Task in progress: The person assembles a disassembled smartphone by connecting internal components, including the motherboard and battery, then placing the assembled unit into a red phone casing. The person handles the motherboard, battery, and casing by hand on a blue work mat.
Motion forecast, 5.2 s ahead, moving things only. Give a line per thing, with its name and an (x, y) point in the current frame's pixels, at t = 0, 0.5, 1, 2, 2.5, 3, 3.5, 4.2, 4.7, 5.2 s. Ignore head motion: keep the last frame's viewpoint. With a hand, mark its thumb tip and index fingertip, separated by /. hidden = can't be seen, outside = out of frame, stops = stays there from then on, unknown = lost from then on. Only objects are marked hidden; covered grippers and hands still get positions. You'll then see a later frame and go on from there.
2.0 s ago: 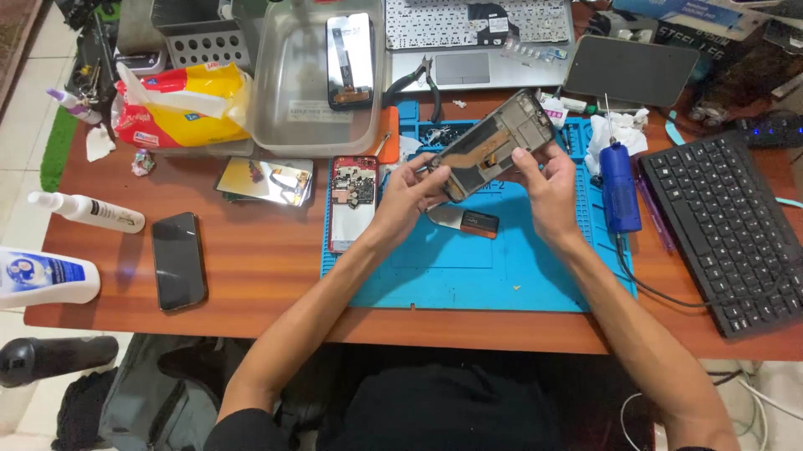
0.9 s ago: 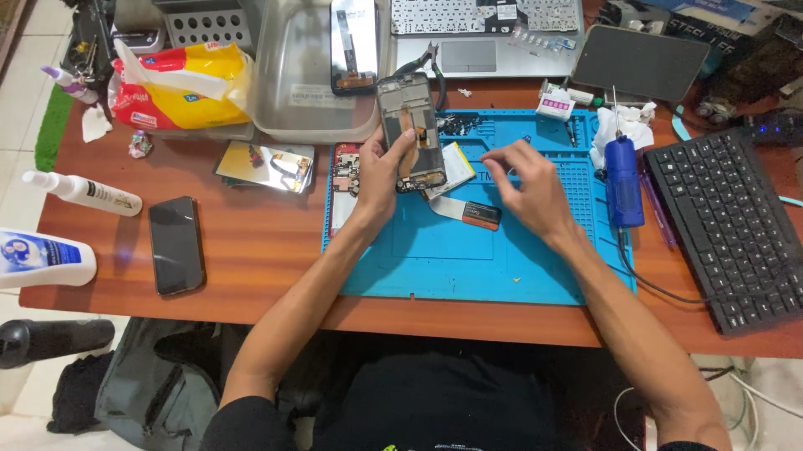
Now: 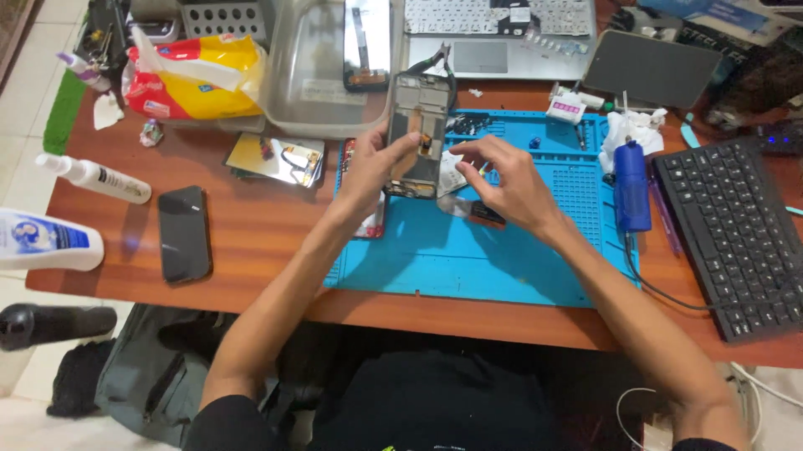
gray phone midframe with flex cable: (417, 135) (315, 165) (313, 167) (321, 184) (367, 181) (447, 151) (452, 156) (457, 161) (457, 160) (462, 146)
red phone casing: (359, 190) (359, 190) (359, 190) (361, 190) (411, 178) (504, 173) stops
phone motherboard: (351, 165) (351, 165) (351, 165) (359, 170) (410, 168) (503, 165) stops
left hand: (430, 132)/(426, 129) (322, 162)/(322, 163) (318, 163)/(320, 164) (327, 179)/(328, 175) (374, 178)/(370, 167) (458, 146)/(452, 147) (452, 155)/(431, 131) (447, 155)/(435, 139) (450, 149)/(442, 137) (481, 167)/(476, 148)
right hand: (460, 161)/(450, 149) (371, 197)/(372, 161) (358, 189)/(360, 155) (377, 182)/(379, 159) (427, 168)/(430, 133) (527, 167)/(536, 133) (529, 158)/(528, 146) (518, 170)/(521, 156) (521, 166)/(524, 154) (517, 165)/(520, 160)

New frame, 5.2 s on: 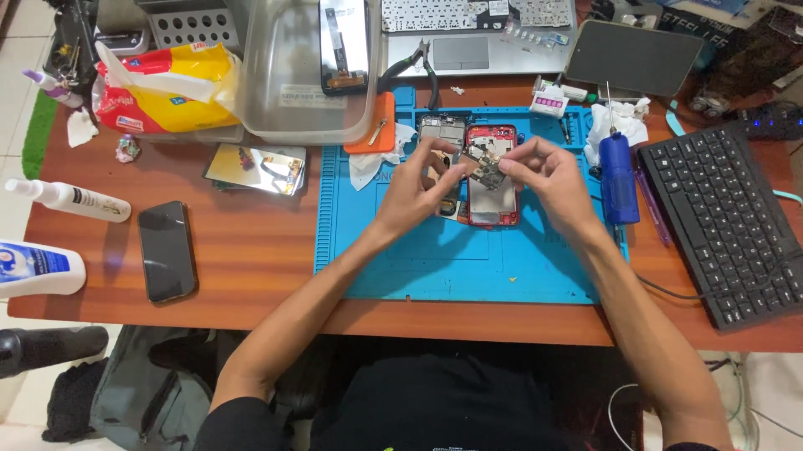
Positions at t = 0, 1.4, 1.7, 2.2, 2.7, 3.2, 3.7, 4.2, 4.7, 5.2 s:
phone motherboard: (486, 168) (458, 183) (457, 181) (459, 179) (462, 181) stops
left hand: (463, 169)/(457, 150) (468, 173)/(467, 177) (464, 171)/(465, 173) (465, 175)/(468, 165) (466, 183)/(472, 167) (467, 186)/(470, 169) (468, 184)/(468, 170) (465, 185)/(464, 174) (466, 185)/(470, 172) (464, 187)/(475, 171)
right hand: (500, 165)/(503, 159) (502, 163)/(507, 151) (500, 165)/(504, 150) (490, 169)/(490, 159) (479, 180)/(483, 173) (478, 181)/(482, 175) (473, 187)/(479, 181) (473, 188)/(480, 162) stops

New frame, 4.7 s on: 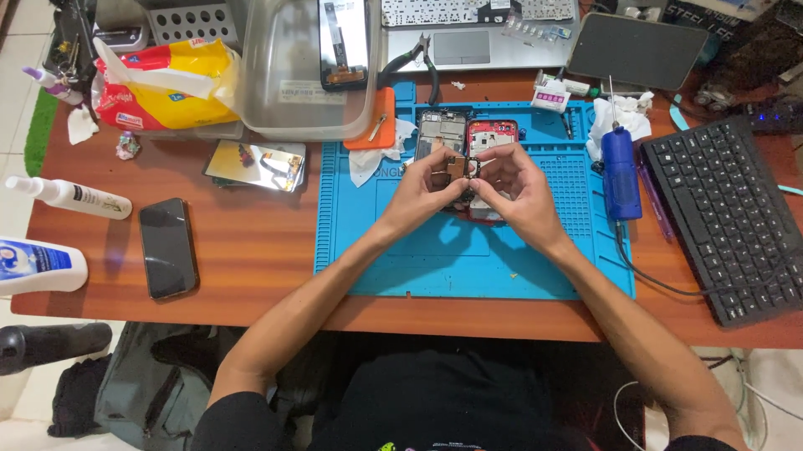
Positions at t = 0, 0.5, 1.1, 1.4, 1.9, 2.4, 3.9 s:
right hand: (474, 185)/(480, 157) (475, 182)/(480, 155) (477, 180)/(481, 151) (478, 180)/(482, 152) (477, 185)/(479, 158) (478, 182)/(480, 158) (470, 193)/(467, 186)

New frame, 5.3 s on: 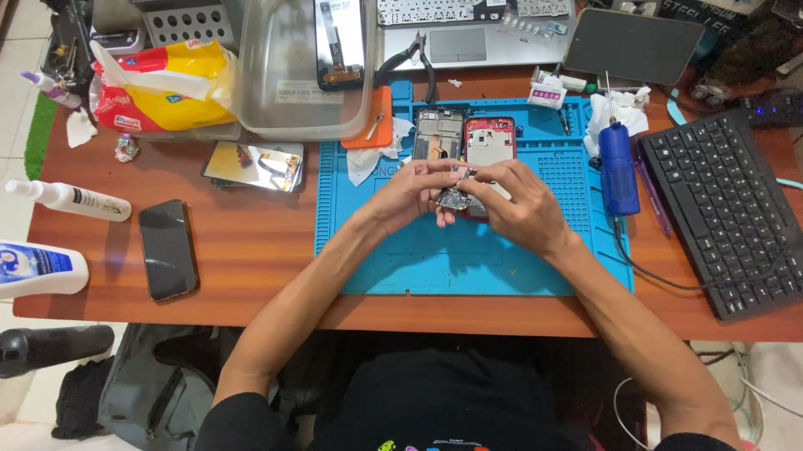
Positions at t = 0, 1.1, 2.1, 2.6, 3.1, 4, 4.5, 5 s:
phone motherboard: (454, 193) (442, 172) (448, 175) (450, 179) (459, 184) (467, 193) (464, 196) (455, 193)
left hand: (457, 176)/(474, 170) (451, 168)/(455, 140) (456, 169)/(462, 146) (453, 167)/(463, 149) (461, 173)/(473, 157) (466, 181)/(475, 171) (467, 179)/(473, 177) (459, 172)/(464, 175)
right hand: (471, 184)/(465, 183) (494, 178)/(492, 169) (491, 176)/(488, 170) (493, 172)/(489, 163) (497, 166)/(489, 158) (480, 177)/(478, 170) (479, 179)/(476, 176) (487, 168)/(481, 161)

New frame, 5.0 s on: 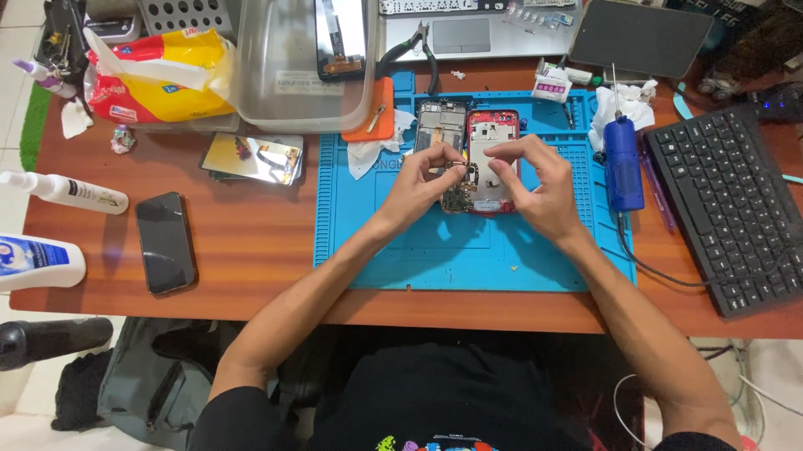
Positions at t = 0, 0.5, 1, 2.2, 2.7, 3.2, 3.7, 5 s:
phone motherboard: (458, 187) (454, 178) (450, 178) (466, 174) (469, 174) (468, 174) (469, 179) (464, 180)
small black camera module: (492, 184) (492, 184) (492, 183) (487, 170) (492, 165) (490, 164) (481, 165) (477, 165)
left hand: (463, 165)/(467, 168) (455, 155)/(460, 154) (456, 157)/(460, 162) (467, 166)/(469, 148) (468, 171)/(471, 152) (468, 167)/(473, 159) (469, 171)/(477, 163) (471, 170)/(472, 168)
right hand: (491, 161)/(485, 154) (494, 173)/(495, 166) (494, 187)/(496, 179) (492, 172)/(486, 164) (495, 167)/(486, 156) (493, 168)/(486, 153) (490, 168)/(483, 159) (482, 177)/(481, 161)

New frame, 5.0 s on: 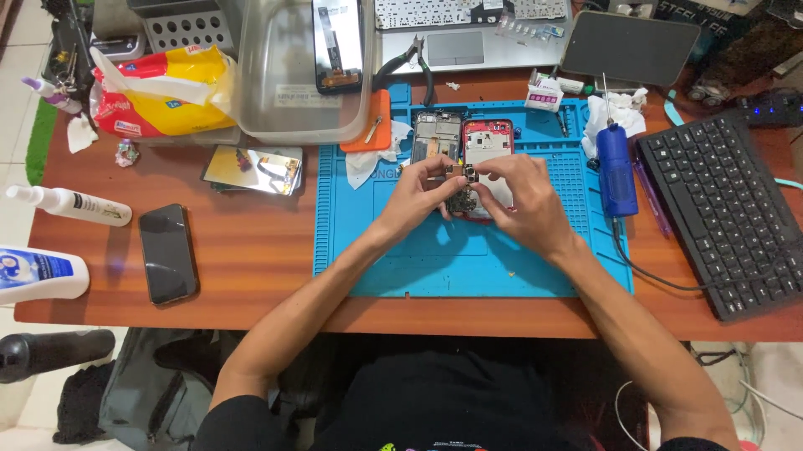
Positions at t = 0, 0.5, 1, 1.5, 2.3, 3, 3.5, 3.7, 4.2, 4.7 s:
gray phone midframe with flex cable: (435, 144) (435, 144) (435, 144) (435, 144) (435, 144) (435, 144) (434, 163) (433, 162) (428, 165) (425, 164)
phone motherboard: (459, 188) (451, 187) (455, 177) (460, 187) (463, 188) (488, 149) (504, 134) (498, 138) (499, 137) (486, 148)
left hand: (466, 178)/(467, 177) (457, 174)/(453, 178) (462, 167)/(464, 168) (467, 177)/(465, 172) (469, 180)/(472, 174) (436, 141)/(441, 148) (415, 154)/(409, 135) (416, 158)/(411, 134) (406, 162)/(408, 132) (404, 157)/(402, 118)
right hand: (478, 185)/(475, 169) (476, 183)/(479, 160) (481, 176)/(481, 159) (477, 178)/(475, 174) (482, 181)/(481, 180) (489, 164)/(491, 167) (505, 149)/(504, 153) (497, 153)/(497, 161) (497, 152)/(499, 159) (494, 163)/(498, 149)

